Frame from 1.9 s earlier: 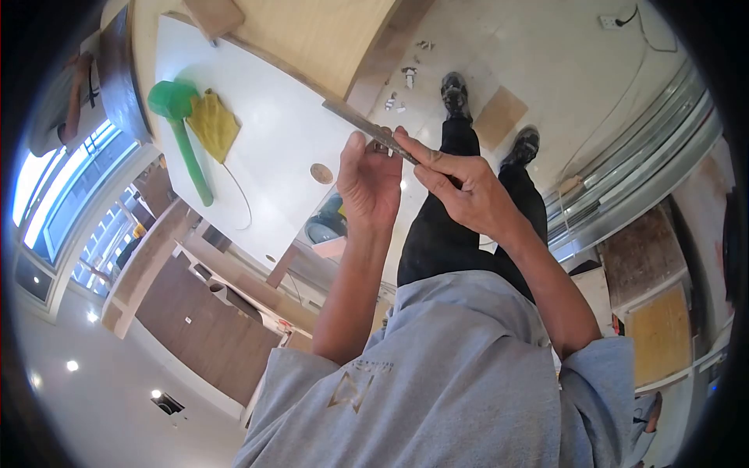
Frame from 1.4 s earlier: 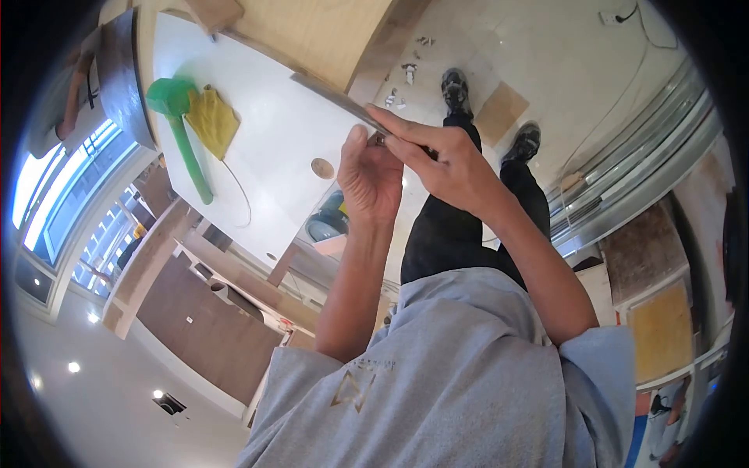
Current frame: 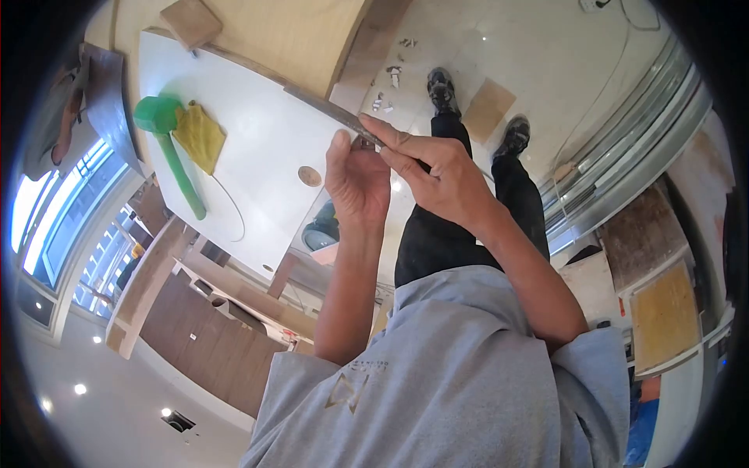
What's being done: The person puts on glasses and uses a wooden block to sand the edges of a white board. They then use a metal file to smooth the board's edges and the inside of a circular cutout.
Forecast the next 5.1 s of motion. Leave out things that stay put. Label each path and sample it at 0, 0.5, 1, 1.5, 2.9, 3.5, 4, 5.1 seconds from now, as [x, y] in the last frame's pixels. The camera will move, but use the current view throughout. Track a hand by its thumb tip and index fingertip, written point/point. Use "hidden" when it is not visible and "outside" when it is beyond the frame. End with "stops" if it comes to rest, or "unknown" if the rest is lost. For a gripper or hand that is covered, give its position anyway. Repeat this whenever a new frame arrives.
flat metal file with black and yellow handle: [356, 124] [343, 111] [351, 122] [352, 115] [365, 131] [399, 142] [383, 140] [370, 123]
right hand: [389, 154]/[369, 122] [375, 143]/[354, 111] [382, 147]/[360, 114] [383, 148]/[362, 112] [398, 166]/[377, 125] [432, 172]/[413, 138] [408, 171]/[388, 136] [399, 158]/[385, 115]

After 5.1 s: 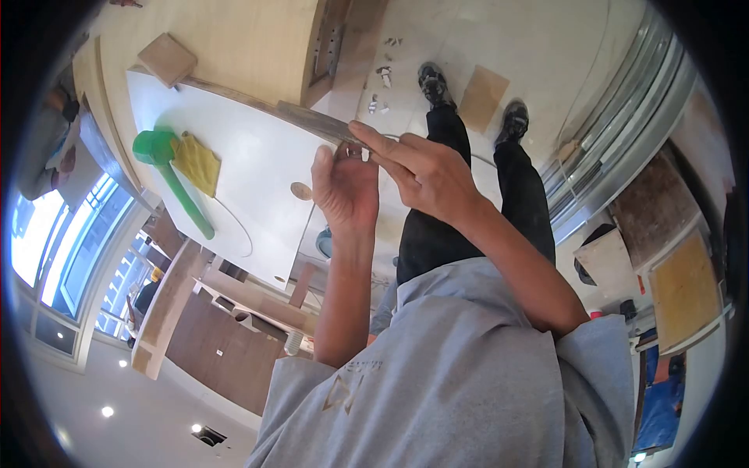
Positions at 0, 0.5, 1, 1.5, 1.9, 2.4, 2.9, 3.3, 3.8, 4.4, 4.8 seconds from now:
flat metal file with black and yellow handle: [346, 132] [328, 131] [321, 136] [517, 108] [559, 144] [481, 165] [509, 92] [466, 117] [414, 122] [349, 98] [379, 108]
left hand: [315, 155]/[329, 133] [317, 153]/[329, 132] [313, 155]/[327, 130] [312, 154]/[324, 145] [310, 131]/[316, 126] [394, 182]/[385, 167] [322, 136]/[295, 136] [315, 142]/[271, 132] [370, 143]/[303, 121] [307, 122]/[253, 113] [329, 136]/[269, 118]
right hand: [381, 161]/[358, 122] [370, 156]/[341, 123] [365, 162]/[332, 127] [523, 124]/[517, 103] [556, 167]/[558, 138] [501, 210]/[500, 173] [504, 139]/[510, 113] [492, 172]/[487, 134] [483, 151]/[426, 123] [422, 118]/[353, 98] [456, 132]/[384, 107]

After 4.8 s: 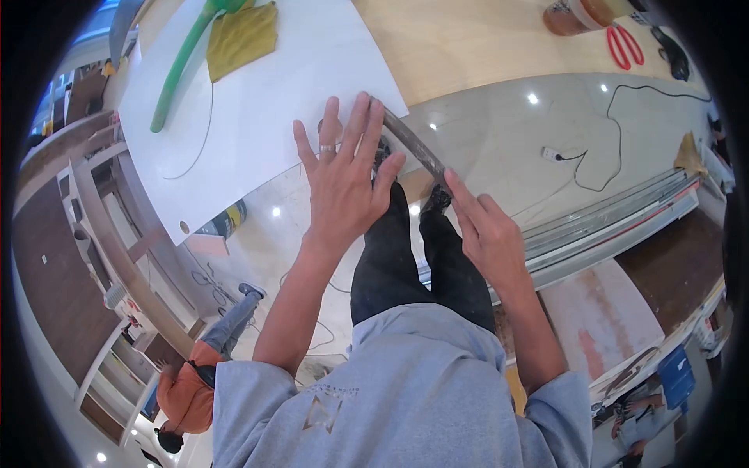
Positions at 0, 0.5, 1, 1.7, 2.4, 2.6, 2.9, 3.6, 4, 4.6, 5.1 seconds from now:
flat metal file with black and yellow handle: [433, 164] [438, 159] [418, 132] [429, 152] [405, 112] [431, 153] [413, 124] [410, 115] [410, 107] [412, 128] [415, 157]
left hand: [392, 150]/[374, 101] [397, 142]/[380, 93] [379, 116]/[357, 73] [390, 141]/[368, 96] [362, 97]/[345, 56] [386, 137]/[374, 91] [365, 110]/[351, 67] [368, 101]/[353, 59] [372, 96]/[355, 54] [363, 111]/[351, 70] [368, 137]/[360, 96]
right hand: [456, 209]/[445, 169] [456, 204]/[447, 164] [444, 176]/[431, 139] [452, 189]/[441, 153] [435, 148]/[421, 114] [452, 189]/[442, 154] [441, 163]/[429, 127] [435, 160]/[426, 122] [435, 155]/[426, 118] [436, 169]/[425, 134] [432, 199]/[425, 162]

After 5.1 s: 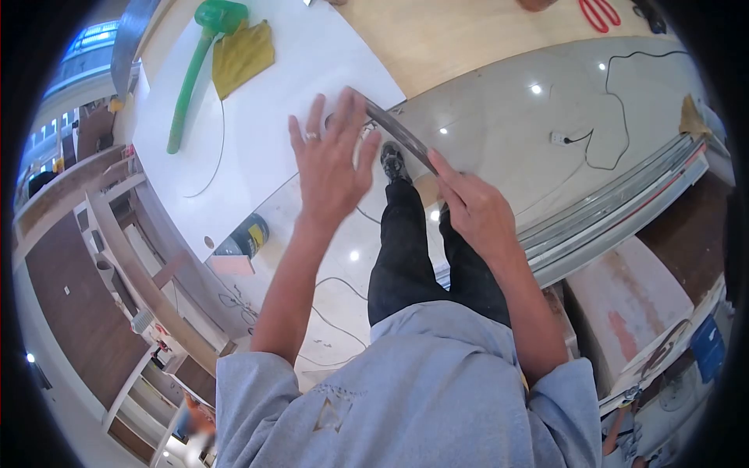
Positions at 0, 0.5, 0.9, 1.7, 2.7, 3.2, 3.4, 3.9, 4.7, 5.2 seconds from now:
flat metal file with black and yellow handle: [418, 147] [429, 157] [411, 123] [383, 107] [389, 98] [376, 106] [389, 168] [390, 167] [466, 111] [518, 203]
left hand: [371, 134]/[359, 98] [387, 143]/[376, 103] [365, 109]/[352, 76] [342, 92]/[326, 62] [342, 74]/[334, 45] [331, 89]/[323, 59] [340, 150]/[337, 118] [346, 143]/[341, 114] [386, 81]/[370, 39] [427, 179]/[446, 137]
right hand: [440, 185]/[428, 150] [445, 187]/[437, 153] [435, 162]/[422, 128] [410, 143]/[395, 106] [414, 139]/[399, 100] [408, 152]/[389, 115] [416, 210]/[403, 176] [412, 205]/[402, 173] [474, 158]/[479, 121] [522, 229]/[529, 206]

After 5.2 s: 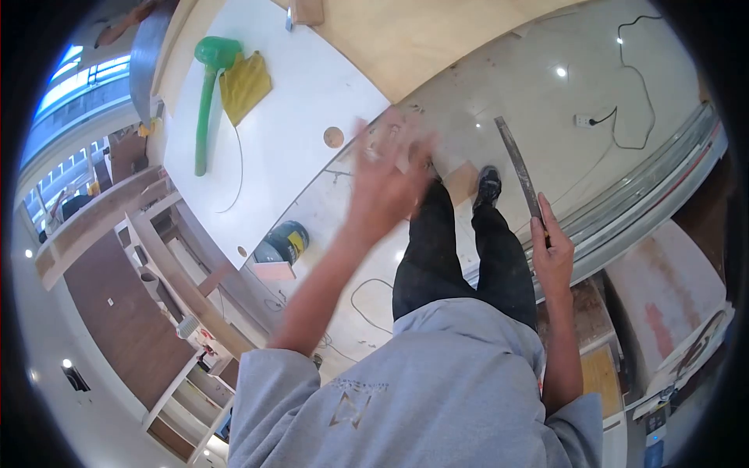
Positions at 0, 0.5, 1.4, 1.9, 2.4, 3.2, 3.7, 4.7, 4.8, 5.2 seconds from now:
flat metal file with black and yellow handle: [529, 193] [545, 213] [607, 222] [515, 227] [450, 288] [451, 291] [394, 172] [358, 206] [357, 202] [370, 213]
left hand: [427, 177]/[435, 134] [360, 132]/[377, 84] [378, 243]/[371, 215] [312, 308]/[311, 300] [242, 248]/[237, 244] [248, 260]/[237, 251] [308, 128]/[306, 94] [315, 176]/[327, 151] [322, 194]/[337, 171] [331, 207]/[338, 172]
right hand: [535, 220]/[541, 194] [550, 238]/[555, 215] [584, 238]/[586, 239] [496, 247]/[502, 243] [437, 303]/[443, 301] [429, 301]/[442, 282] [412, 206]/[404, 175] [363, 230]/[366, 203] [362, 231]/[366, 204] [382, 262]/[380, 240]

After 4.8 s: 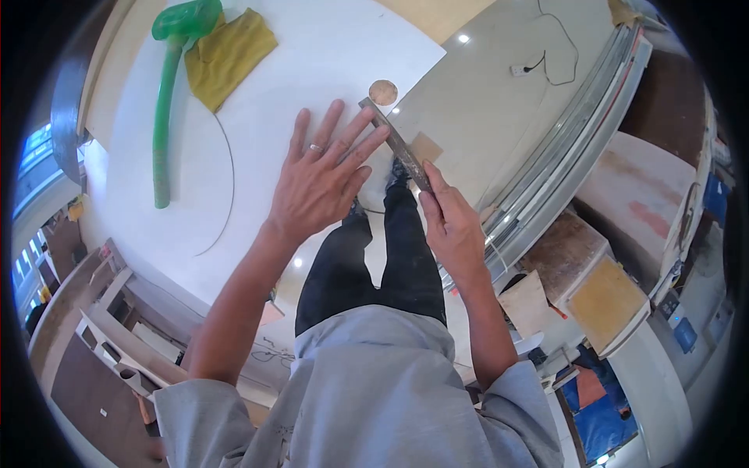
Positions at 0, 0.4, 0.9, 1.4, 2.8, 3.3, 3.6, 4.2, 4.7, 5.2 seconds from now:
flat metal file with black and yellow handle: [412, 164] [420, 177] [397, 124] [378, 113] [402, 104] [407, 114] [405, 78] [407, 94] [405, 126] [421, 111]
left hand: [363, 166]/[386, 129] [381, 178]/[388, 130] [337, 87]/[342, 47] [323, 74]/[322, 37] [320, 76]/[320, 36] [321, 75]/[320, 36] [320, 74]/[320, 36] [321, 72]/[322, 36] [350, 88]/[336, 39] [347, 79]/[311, 28]
right hand: [424, 198]/[428, 161] [446, 231]/[449, 201] [412, 154]/[413, 133] [401, 158]/[389, 113] [409, 143]/[407, 104] [415, 152]/[413, 117] [412, 122]/[409, 84] [422, 130]/[414, 93] [424, 159]/[415, 122] [437, 148]/[432, 113]

